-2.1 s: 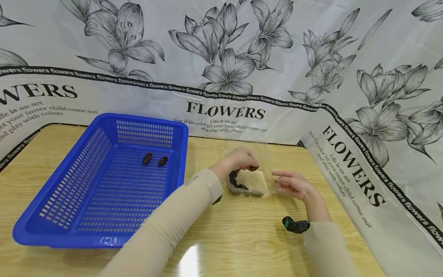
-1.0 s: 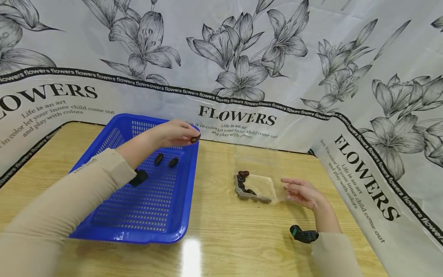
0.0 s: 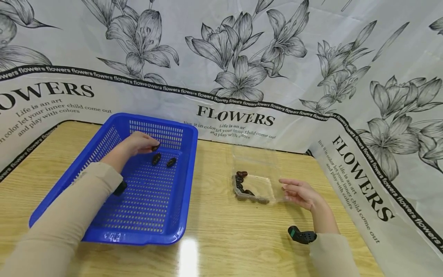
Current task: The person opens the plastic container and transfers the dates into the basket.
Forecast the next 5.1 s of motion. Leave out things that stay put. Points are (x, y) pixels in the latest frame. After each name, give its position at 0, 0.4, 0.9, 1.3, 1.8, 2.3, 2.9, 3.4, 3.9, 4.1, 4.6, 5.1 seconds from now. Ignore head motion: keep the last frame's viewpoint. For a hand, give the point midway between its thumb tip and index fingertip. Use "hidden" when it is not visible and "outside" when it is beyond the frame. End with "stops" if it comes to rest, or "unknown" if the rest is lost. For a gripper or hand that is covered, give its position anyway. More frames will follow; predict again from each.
dark brown date: (156, 147) (148, 154) (146, 156) stops
left hand: (167, 144) (160, 151) (157, 153) (160, 139) (187, 129) (220, 136) (251, 155) (260, 175) (261, 182) (262, 187) (261, 193) (258, 192)

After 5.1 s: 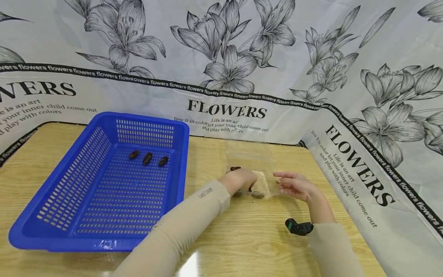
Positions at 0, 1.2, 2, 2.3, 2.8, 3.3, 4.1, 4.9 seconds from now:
dark brown date: (250, 189) (248, 170) (224, 151) (209, 145) (175, 141) (156, 151) (158, 156) (157, 160)
left hand: (254, 187) (257, 170) (235, 149) (219, 141) (186, 137) (167, 147) (165, 153) (185, 128)

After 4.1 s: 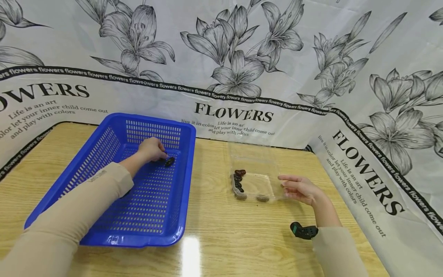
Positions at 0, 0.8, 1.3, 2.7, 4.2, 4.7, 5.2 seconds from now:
dark brown date: (262, 199) (262, 199) (262, 199) (262, 199) (263, 193) (263, 189) (263, 171)
left hand: (172, 154) (192, 130) (228, 136) (275, 191) (270, 193) (266, 188) (269, 173)

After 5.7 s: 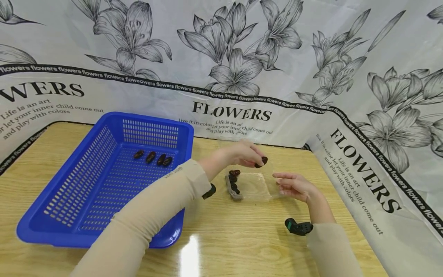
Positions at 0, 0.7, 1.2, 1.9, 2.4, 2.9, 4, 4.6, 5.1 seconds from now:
dark brown date: (262, 162) (200, 131) (173, 130) (152, 140) (146, 144) (145, 150) (148, 153) stops
left hand: (269, 162) (210, 129) (183, 128) (162, 139) (157, 145) (155, 149) (186, 129) (234, 147) (250, 172)

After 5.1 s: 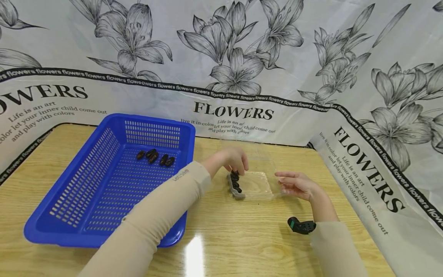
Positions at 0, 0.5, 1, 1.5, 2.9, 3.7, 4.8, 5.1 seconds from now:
dark brown date: (239, 195) (239, 195) (239, 195) (243, 191) (255, 176) (224, 138) (173, 158) (171, 166)
left hand: (252, 172) (249, 189) (246, 188) (249, 185) (264, 175) (234, 137) (184, 159) (182, 166)

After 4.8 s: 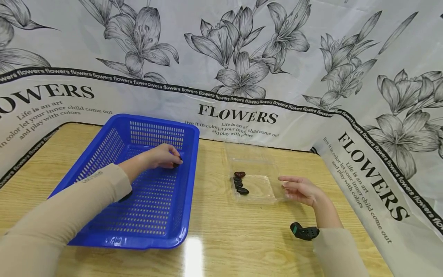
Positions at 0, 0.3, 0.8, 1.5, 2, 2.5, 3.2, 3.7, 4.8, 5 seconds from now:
dark brown date: (177, 160) (175, 168) (176, 169) (176, 172) stops
left hand: (188, 161) (185, 168) (186, 169) (185, 171) (183, 171) (189, 153) (228, 157) (251, 166) (251, 173) (251, 175)

